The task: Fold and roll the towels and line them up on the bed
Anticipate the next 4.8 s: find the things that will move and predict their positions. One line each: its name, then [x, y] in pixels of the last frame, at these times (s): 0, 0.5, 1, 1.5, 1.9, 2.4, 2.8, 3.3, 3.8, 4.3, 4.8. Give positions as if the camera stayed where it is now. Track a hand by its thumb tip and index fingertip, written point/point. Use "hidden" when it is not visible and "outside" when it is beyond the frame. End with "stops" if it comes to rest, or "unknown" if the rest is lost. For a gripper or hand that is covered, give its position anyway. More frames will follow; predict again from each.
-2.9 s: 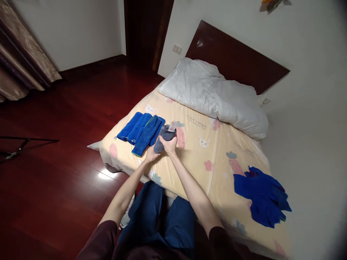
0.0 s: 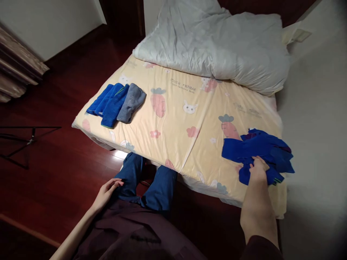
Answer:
long blue towel: [258, 152] [250, 145] [240, 138] [154, 159] [134, 181] [85, 197] [115, 190] [157, 151] [141, 171] [145, 174] [136, 189]
left hand: [120, 181]/[122, 180] [119, 180]/[122, 181] [121, 181]/[125, 181] [131, 197]/[139, 188] [88, 224]/[90, 224] outside unknown

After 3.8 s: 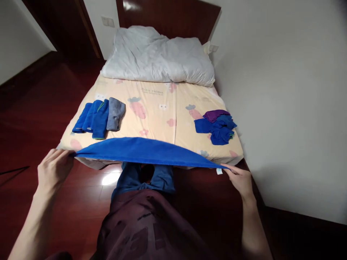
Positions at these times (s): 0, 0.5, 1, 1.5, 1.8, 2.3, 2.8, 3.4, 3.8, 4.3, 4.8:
long blue towel: [147, 152] [151, 151] [146, 176] [161, 137] [170, 112] [164, 134] [159, 136] [161, 133] [164, 130] [164, 130] [160, 134]
crumpled blue towel: [204, 126] [204, 126] [204, 126] [204, 126] [204, 126] [204, 126] [204, 126] [204, 126] [204, 117] [201, 119] [202, 119]
left hand: [74, 151]/[74, 152] [75, 127]/[80, 125] unknown
right hand: [224, 166]/[221, 163] [225, 140]/[222, 137] [221, 181]/[220, 179] [218, 128]/[219, 128] [223, 124]/[223, 122] [199, 147]/[197, 147] [201, 154]/[198, 150] [198, 135]/[197, 133] [201, 121]/[202, 120] [195, 124]/[195, 121] unknown

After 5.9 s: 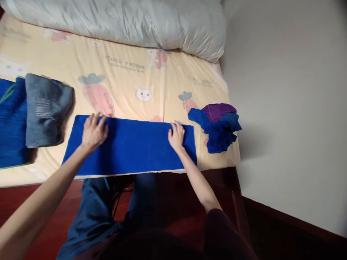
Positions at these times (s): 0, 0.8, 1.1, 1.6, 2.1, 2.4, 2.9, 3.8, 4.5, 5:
left hand: [108, 126]/[107, 116] [96, 126]/[85, 113] [97, 125]/[86, 114] [130, 157]/[126, 140] [88, 149]/[79, 133] [87, 150]/[80, 138] [134, 157]/[136, 145] [84, 161]/[80, 146] [134, 141]/[135, 130] [108, 127]/[101, 117]
right hand: [171, 130]/[170, 123] [182, 126]/[185, 118] [178, 120]/[182, 115] [140, 151]/[142, 138] [189, 144]/[194, 136] [184, 144]/[190, 137] [133, 158]/[135, 146] [189, 154]/[194, 146] [132, 138]/[133, 128] [177, 132]/[180, 124]

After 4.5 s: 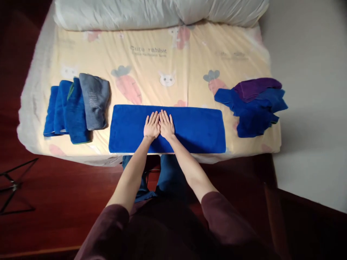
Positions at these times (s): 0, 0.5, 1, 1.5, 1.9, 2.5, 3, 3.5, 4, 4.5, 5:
left hand: [159, 122]/[160, 112] [137, 111]/[130, 102] [132, 104]/[122, 97] [124, 185]/[124, 176] [115, 200]/[119, 192] [143, 191]/[146, 186] [144, 189]/[146, 184] [161, 126]/[165, 126] [169, 107]/[170, 104] [171, 103]/[170, 99] [169, 98]/[172, 96]
right hand: [158, 120]/[158, 111] [201, 113]/[204, 105] [212, 107]/[216, 103] [213, 152]/[221, 146] [175, 180]/[179, 171] [166, 168]/[166, 160] [168, 162]/[168, 155] [168, 152]/[167, 152] [168, 151]/[166, 149] [169, 151]/[167, 151] [172, 156]/[166, 160]

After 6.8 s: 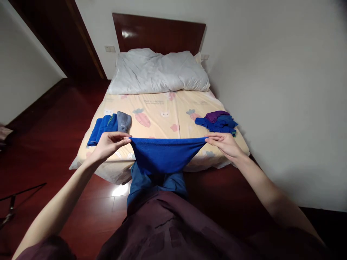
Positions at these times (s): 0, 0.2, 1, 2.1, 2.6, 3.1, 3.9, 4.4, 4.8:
long blue towel: [165, 155] [166, 161] [162, 132] [162, 143] [161, 143] [161, 144] [161, 143] [160, 141] [160, 139]
left hand: [133, 140]/[131, 138] [137, 133]/[135, 132] [143, 143]/[142, 140] [147, 159]/[143, 160] [148, 139]/[146, 141] [147, 127]/[147, 127] [148, 126]/[148, 125] [147, 123]/[147, 123] [151, 122]/[151, 120]
right hand: [205, 141]/[204, 136] [198, 134]/[198, 130] [178, 141]/[180, 141] [180, 158]/[180, 156] [174, 139]/[176, 140] [173, 126]/[173, 128] [172, 125]/[172, 126] [172, 122]/[173, 125] [169, 121]/[170, 120]

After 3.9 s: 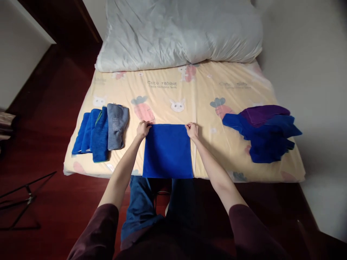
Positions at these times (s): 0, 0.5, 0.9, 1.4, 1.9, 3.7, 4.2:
long blue towel: [168, 150] [167, 146] [166, 145] stops
left hand: [150, 126]/[150, 125] [148, 121]/[149, 120] [154, 122]/[155, 117] [156, 124]/[154, 116] [163, 140]/[163, 130] [140, 182]/[138, 176] [143, 168]/[141, 164]
right hand: [186, 126]/[185, 126] [185, 121]/[187, 126] [181, 119]/[183, 118] [179, 124]/[181, 116] [166, 137]/[166, 128] [189, 187]/[189, 181] unknown

